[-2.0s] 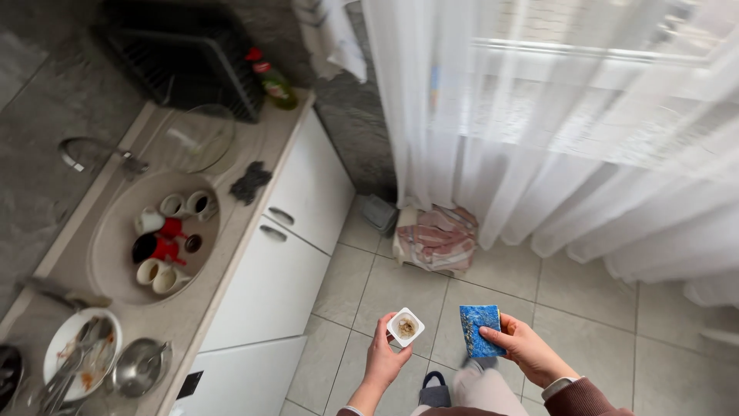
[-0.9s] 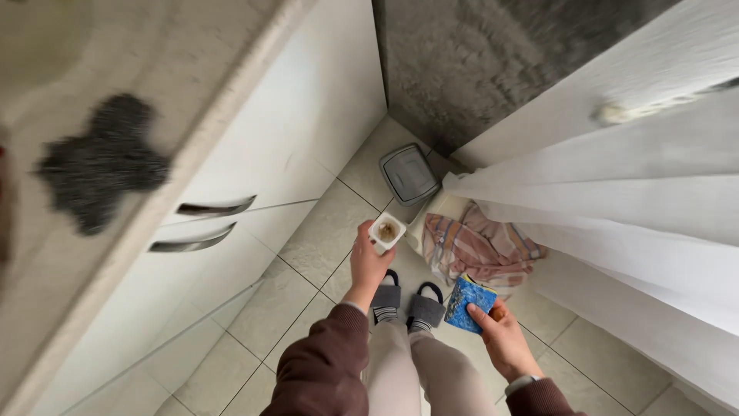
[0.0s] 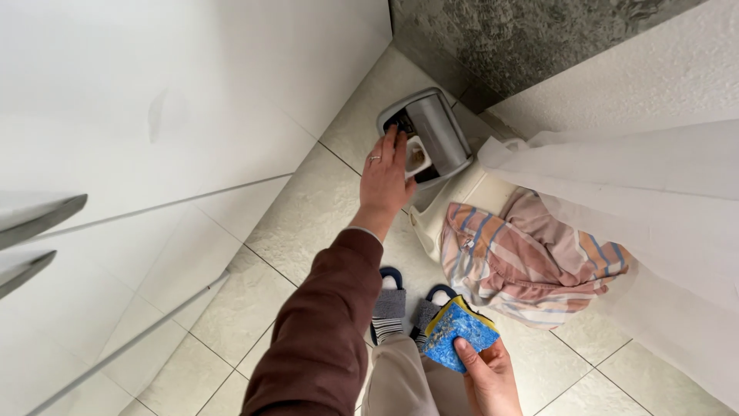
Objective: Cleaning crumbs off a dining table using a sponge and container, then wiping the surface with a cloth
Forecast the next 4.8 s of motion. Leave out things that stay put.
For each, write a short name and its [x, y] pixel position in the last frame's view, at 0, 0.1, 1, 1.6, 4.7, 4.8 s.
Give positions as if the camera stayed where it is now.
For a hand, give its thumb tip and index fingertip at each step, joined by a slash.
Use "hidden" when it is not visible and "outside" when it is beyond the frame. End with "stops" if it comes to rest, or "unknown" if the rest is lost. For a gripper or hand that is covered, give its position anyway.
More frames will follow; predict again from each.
small white plastic cup: [415, 155] [417, 160] [424, 164] [428, 166] hidden hidden
blue and yellow sponge: [460, 334] [463, 333] [471, 340] [558, 376] hidden hidden
left hand: [411, 180]/[402, 134] [425, 176]/[408, 132] [427, 178]/[422, 151] [518, 277]/[523, 273] unknown
right hand: [461, 342]/[464, 319] [465, 342]/[469, 320] [474, 345]/[475, 329] [561, 384]/[568, 365] unknown

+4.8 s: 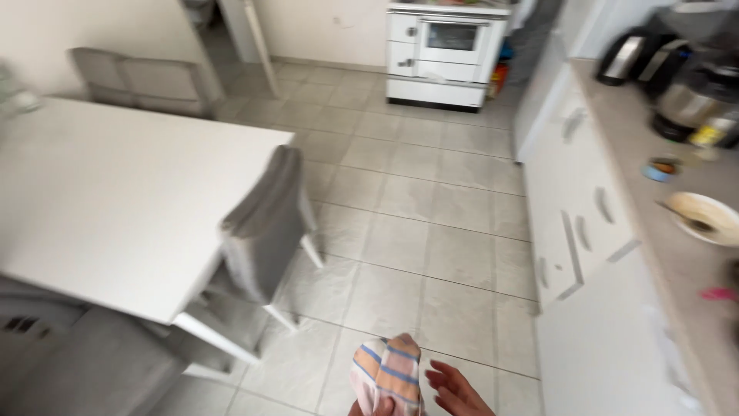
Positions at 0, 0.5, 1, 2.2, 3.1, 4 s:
pink striped cloth: hidden [219, 377] [147, 335] [83, 283] [59, 272] [39, 253]
right hand: [441, 388]/[433, 365] [242, 361]/[238, 355] [166, 328]/[170, 313] [100, 307]/[99, 284] [74, 292]/[64, 276] [41, 274]/[34, 263]

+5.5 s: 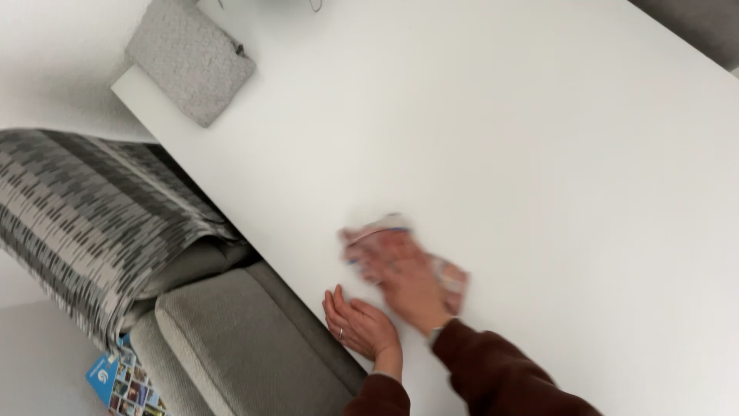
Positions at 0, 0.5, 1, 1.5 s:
pink striped cloth: [398, 261] [421, 144] [559, 187] [428, 133]
left hand: [348, 303]/[338, 289] [355, 291]/[335, 281] [386, 282]/[355, 267] [396, 258]/[365, 251]
right hand: [373, 273]/[355, 253] [408, 159]/[386, 121] [534, 190]/[553, 157] [418, 143]/[403, 119]

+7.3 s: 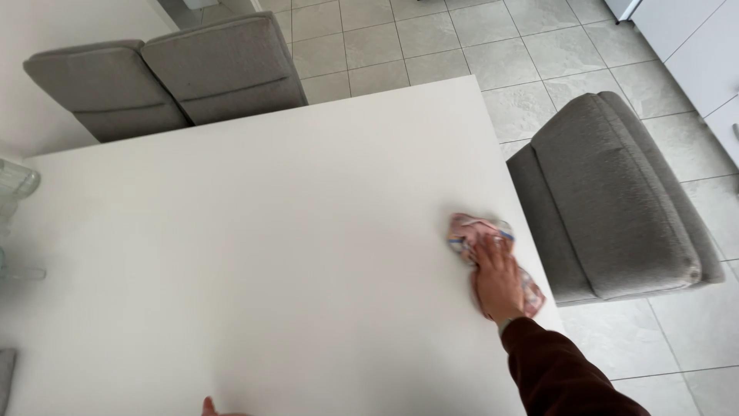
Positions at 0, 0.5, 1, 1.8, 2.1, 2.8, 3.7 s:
pink striped cloth: [492, 257] [502, 304] [286, 332] [437, 327] [562, 338] [395, 347] outside
right hand: [476, 271]/[476, 243] [479, 316]/[488, 286] [279, 354]/[262, 333] [434, 351]/[414, 321] [545, 357]/[544, 324] [385, 372]/[371, 346] outside

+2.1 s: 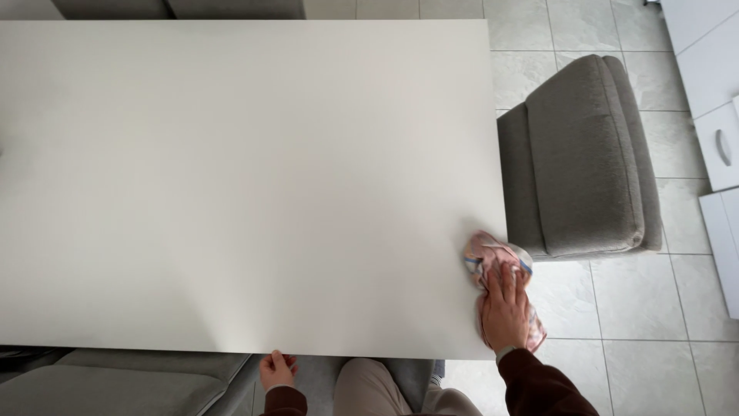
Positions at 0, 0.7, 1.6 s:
pink striped cloth: [503, 283] [353, 270] [281, 325]
left hand: [273, 351]/[279, 355] [283, 360]/[289, 363] [265, 392]/[283, 385]
right hand: [485, 297]/[491, 269] [340, 291]/[331, 265] [281, 355]/[271, 361]

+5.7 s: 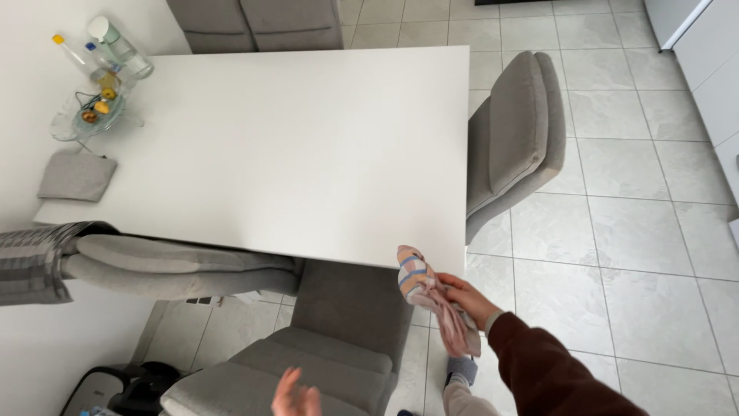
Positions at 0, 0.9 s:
pink striped cloth: [435, 300] [436, 266]
right hand: [440, 290]/[428, 277] [447, 282]/[431, 260]

